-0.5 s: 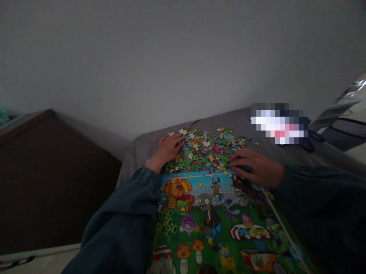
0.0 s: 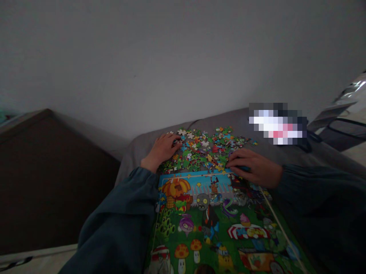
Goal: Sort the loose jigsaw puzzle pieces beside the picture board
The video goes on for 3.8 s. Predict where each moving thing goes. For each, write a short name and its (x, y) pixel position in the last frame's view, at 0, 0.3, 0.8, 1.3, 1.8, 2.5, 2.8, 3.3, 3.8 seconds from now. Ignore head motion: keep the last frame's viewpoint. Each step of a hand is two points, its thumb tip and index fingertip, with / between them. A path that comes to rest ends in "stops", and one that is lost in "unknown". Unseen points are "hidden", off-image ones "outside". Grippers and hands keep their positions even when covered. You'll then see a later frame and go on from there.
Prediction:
small blue jigsaw piece: hidden hidden hidden (179, 148) (181, 145) (180, 149) (171, 143) (169, 139) (169, 139)
left hand: (180, 143)/(180, 139) (180, 144)/(178, 141) (182, 144)/(178, 144) (184, 153)/(181, 149) (183, 146)/(178, 154) (183, 152)/(179, 158) (177, 143)/(181, 144) (183, 149)/(177, 159) (175, 154)/(179, 150)

